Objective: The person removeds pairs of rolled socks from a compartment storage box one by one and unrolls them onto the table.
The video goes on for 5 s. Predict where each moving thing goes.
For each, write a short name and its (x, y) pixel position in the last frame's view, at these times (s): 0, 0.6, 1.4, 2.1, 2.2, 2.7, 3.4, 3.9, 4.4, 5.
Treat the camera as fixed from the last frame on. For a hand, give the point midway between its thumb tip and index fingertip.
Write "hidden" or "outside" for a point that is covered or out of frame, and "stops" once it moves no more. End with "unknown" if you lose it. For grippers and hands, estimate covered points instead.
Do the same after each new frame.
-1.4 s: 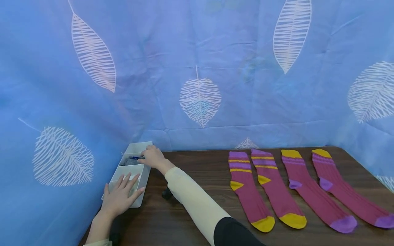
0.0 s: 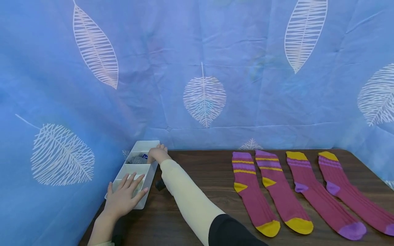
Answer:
gray sock with blue logo: (137, 159) (137, 155) (142, 151) (156, 149) (158, 150) (177, 153) (199, 154) (199, 159) (186, 173) (185, 174)
gray sock with blue logo: (135, 160) (136, 157) (140, 154) (153, 154) (154, 154) (175, 157) (197, 158) (197, 162) (185, 175) (184, 175)
right hand: (155, 159) (152, 159) (157, 152) (171, 149) (173, 149) (188, 153) (210, 154) (209, 159) (196, 175) (197, 170)

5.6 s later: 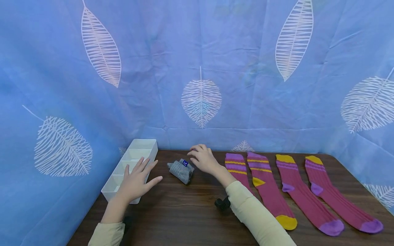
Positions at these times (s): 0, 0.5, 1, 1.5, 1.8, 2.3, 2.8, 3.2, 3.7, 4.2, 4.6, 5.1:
gray sock with blue logo: (181, 171) (183, 171) (184, 170) (192, 173) (196, 174) (199, 177) (202, 179) (204, 180) (202, 180) (202, 179) (201, 177) (200, 175)
gray sock with blue logo: (180, 173) (183, 173) (184, 172) (192, 175) (197, 176) (200, 179) (202, 180) (204, 181) (202, 181) (202, 179) (201, 178) (200, 176)
left hand: (164, 170) (185, 178) (191, 183) (197, 183) (202, 190) (198, 183) (199, 178) (204, 174) (206, 169) (209, 163) (209, 159) (208, 158)
right hand: (194, 157) (195, 167) (197, 173) (204, 178) (207, 182) (208, 192) (204, 200) (202, 203) stops

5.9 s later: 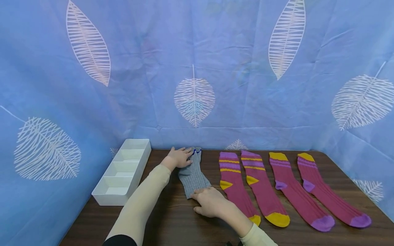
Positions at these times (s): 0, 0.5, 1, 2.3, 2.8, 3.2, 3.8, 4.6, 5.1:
gray sock with blue logo: (193, 174) (190, 174) (188, 173) (192, 181) (203, 183) (206, 183) (207, 181) (207, 179) (205, 173)
gray sock with blue logo: (193, 175) (191, 176) (189, 176) (195, 186) (206, 187) (210, 186) (206, 189) stops
left hand: (197, 157) (185, 159) (175, 166) (186, 207) (207, 216) (214, 218) (212, 219) (213, 215) (213, 212)
right hand: (196, 204) (203, 197) (208, 186) (209, 165) (208, 163) (207, 163) (211, 158) (212, 158) unknown

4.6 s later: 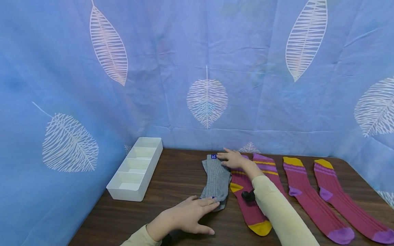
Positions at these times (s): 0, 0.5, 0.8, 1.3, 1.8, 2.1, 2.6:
gray sock with blue logo: (217, 180) (215, 174) (211, 171) (194, 170) (186, 175) (186, 179) (186, 179)
left hand: (222, 217) (223, 214) (216, 214) (199, 212) (190, 216) (190, 217) (188, 208)

